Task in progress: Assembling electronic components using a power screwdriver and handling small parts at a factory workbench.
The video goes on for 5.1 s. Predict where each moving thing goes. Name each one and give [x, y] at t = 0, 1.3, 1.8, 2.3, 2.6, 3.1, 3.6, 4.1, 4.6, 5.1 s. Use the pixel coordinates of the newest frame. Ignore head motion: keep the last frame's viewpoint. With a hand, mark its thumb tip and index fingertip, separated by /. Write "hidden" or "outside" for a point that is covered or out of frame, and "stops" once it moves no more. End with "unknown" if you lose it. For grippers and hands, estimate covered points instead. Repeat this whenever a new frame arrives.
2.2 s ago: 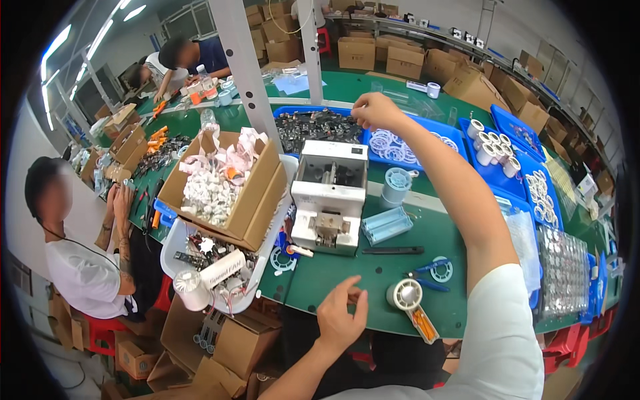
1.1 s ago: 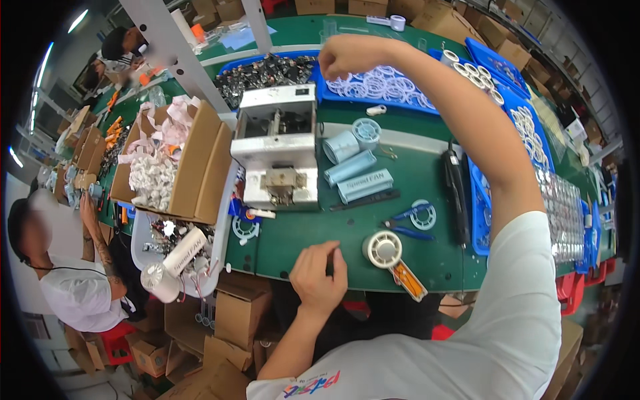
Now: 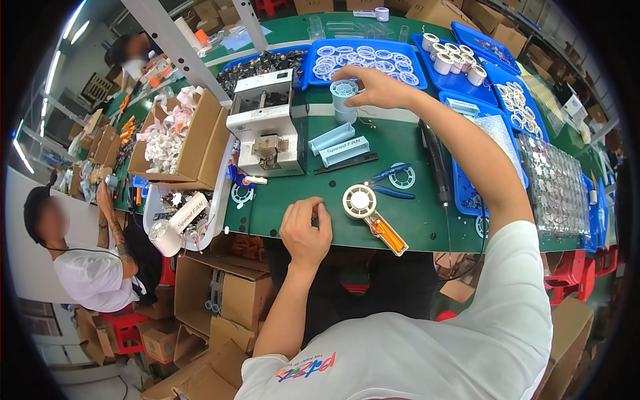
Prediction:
light blue cylindrical fan housing: [344, 94] [319, 99] stops
cream handheld fan body: [368, 212] [368, 212] [368, 212] [368, 212] [373, 205] [332, 197] [334, 214] [342, 213] stops
orange cylindrical battery: [388, 235] [388, 235] [388, 235] [388, 235] [390, 226] [350, 229] [339, 250] stops
left hand: [319, 209]/[321, 204] [322, 209]/[324, 206] [321, 207]/[321, 203] [325, 204]/[325, 202] [328, 203]/[327, 201] [314, 206]/[337, 202] [308, 214]/[340, 203] [313, 207]/[351, 210] [314, 206]/[348, 214] [316, 207]/[346, 208]
right hand: [350, 102]/[336, 82] [330, 118]/[313, 90] [334, 117]/[315, 83] [399, 224]/[405, 200] [390, 241]/[405, 226] [344, 238]/[355, 224] [351, 232]/[354, 229] [361, 225]/[357, 222] [362, 228]/[353, 220] [355, 248]/[349, 226]

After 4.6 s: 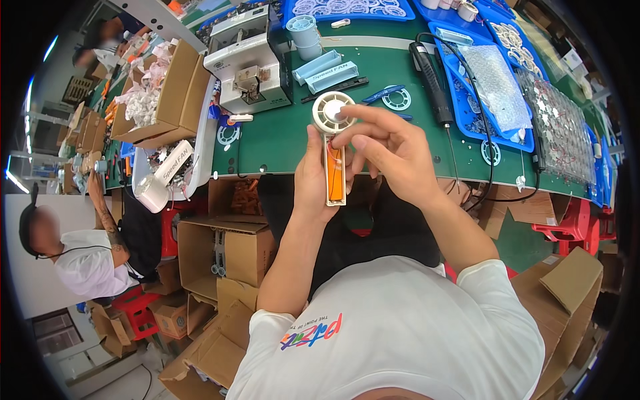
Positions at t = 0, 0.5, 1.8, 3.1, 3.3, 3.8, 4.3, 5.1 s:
cream handheld fan body: [334, 135] [333, 135] [313, 107] [324, 93] [323, 98] [331, 91] [331, 82] [343, 82]
orange cylindrical battery: [335, 174] [339, 174] [322, 148] hidden hidden hidden hidden hidden
left hand: [304, 132]/[342, 138] [305, 131]/[340, 132] [299, 98]/[322, 98] [316, 97]/[343, 114] [306, 94]/[341, 115] [309, 91]/[348, 115] [322, 79]/[352, 107] [336, 76]/[357, 106]
right hand: [358, 144]/[346, 135] [353, 171]/[344, 147] [327, 165]/[335, 139] [343, 160]/[327, 103] [341, 159]/[322, 109] [346, 152]/[334, 116] [347, 139]/[337, 103] [351, 134]/[350, 117]

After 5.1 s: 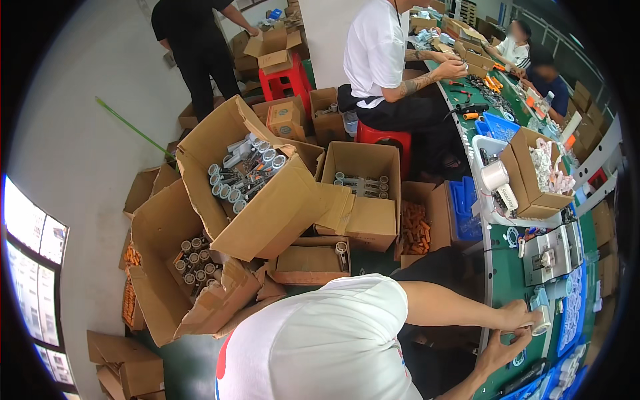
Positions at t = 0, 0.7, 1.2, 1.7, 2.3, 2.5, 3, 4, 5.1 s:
cream handheld fan body: [535, 322] [530, 327] [531, 328] [531, 327] [532, 328] [536, 309] [531, 330] stops
orange cylindrical battery: hidden hidden hidden hidden hidden [514, 335] [518, 366] [511, 364] [511, 366]
right hand: [501, 331]/[516, 330] [494, 333]/[505, 340] [493, 335]/[513, 332] [494, 334]/[508, 337] [497, 333]/[506, 344] [502, 339]/[508, 348] [514, 376]/[520, 376] [513, 365]/[519, 363] [512, 366]/[522, 363]

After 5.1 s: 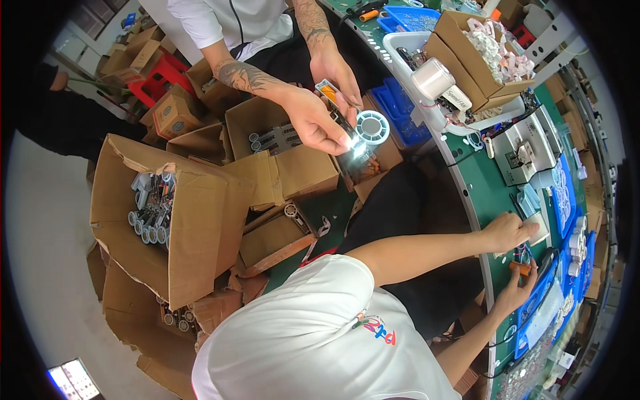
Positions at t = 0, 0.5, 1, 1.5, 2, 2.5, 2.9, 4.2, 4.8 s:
cream handheld fan body: [530, 234] [523, 233] [521, 229] [514, 236] [522, 232] [518, 234] [514, 226] [504, 203] [507, 203]
orange cylindrical battery: [520, 268] [518, 276] [519, 271] [511, 278] stops
left hand: [534, 228]/[509, 244] [531, 227]/[507, 240] [529, 224]/[504, 237] [519, 228]/[502, 244] [526, 231]/[504, 243] [523, 231]/[504, 246] [520, 239]/[506, 236] [498, 194]/[489, 189] [510, 283]/[520, 274]
right hand: [520, 268]/[529, 262] [521, 273]/[528, 267] [522, 272]/[527, 269] [512, 278]/[519, 275] [521, 276]/[525, 272] stops

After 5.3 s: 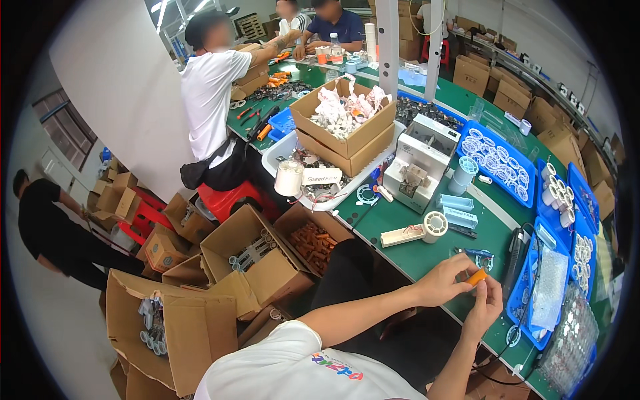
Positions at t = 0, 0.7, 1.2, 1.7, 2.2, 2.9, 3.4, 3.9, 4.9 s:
orange cylindrical battery: [476, 278] [473, 283] [470, 288] [471, 283] [476, 289] [468, 280] [460, 292] [443, 282] [468, 279]
left hand: [468, 288]/[475, 276] [467, 294]/[472, 278] [467, 295]/[471, 279] [466, 294]/[470, 279] [472, 297]/[479, 282] [466, 293]/[475, 275] [457, 292]/[465, 277] [442, 283]/[454, 266] [464, 283]/[472, 273]
right hand: [481, 284]/[483, 277] [476, 289]/[476, 288] [473, 291]/[476, 287] [476, 287]/[474, 280] [487, 287]/[470, 282] [476, 284]/[474, 280] [464, 285]/[462, 293] [452, 277]/[451, 281] [483, 275]/[476, 281]

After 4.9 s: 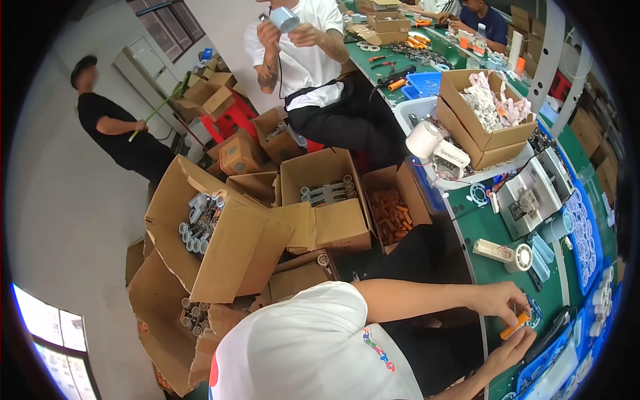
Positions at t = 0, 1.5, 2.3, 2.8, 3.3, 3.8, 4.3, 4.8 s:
orange cylindrical battery: [515, 325] [512, 322] [510, 321] [507, 332] [506, 317] [509, 313] [501, 316] [507, 326]
left hand: [512, 327]/[522, 322] [510, 323]/[519, 318] [508, 325]/[517, 317] [504, 332]/[518, 325] [497, 321]/[513, 313] [500, 318]/[516, 309] [497, 325]/[510, 315] [503, 329]/[513, 322]
right hand: [526, 330]/[517, 331] [517, 326]/[515, 325] [515, 325]/[517, 323] [511, 338]/[515, 334] [503, 327]/[506, 326] [504, 328]/[509, 325] [499, 329]/[504, 324] [503, 332]/[507, 332]

